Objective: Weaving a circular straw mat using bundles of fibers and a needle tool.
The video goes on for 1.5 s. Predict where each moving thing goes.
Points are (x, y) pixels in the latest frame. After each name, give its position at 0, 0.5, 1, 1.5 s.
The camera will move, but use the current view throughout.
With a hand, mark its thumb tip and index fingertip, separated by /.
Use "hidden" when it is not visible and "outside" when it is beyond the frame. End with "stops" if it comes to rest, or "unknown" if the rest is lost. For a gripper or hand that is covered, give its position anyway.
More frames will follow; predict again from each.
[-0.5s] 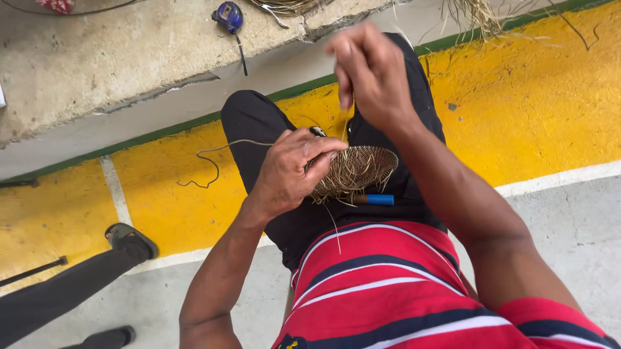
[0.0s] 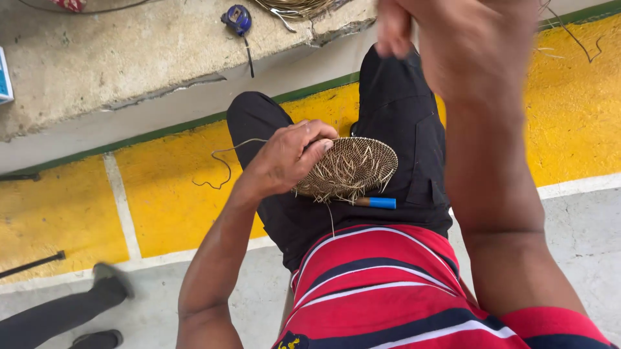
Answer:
round woven straw mat: (349, 167) (339, 170) stops
thin pale straw weaving strand: (363, 105) (373, 80) (382, 104) (399, 131)
left hand: (327, 141)/(330, 129) (329, 144)/(339, 133) (330, 143)/(339, 131) (333, 158)/(343, 139)
right hand: outside/(401, 13) (355, 149)/(358, 141) (348, 148)/(350, 142) (349, 163)/(348, 153)

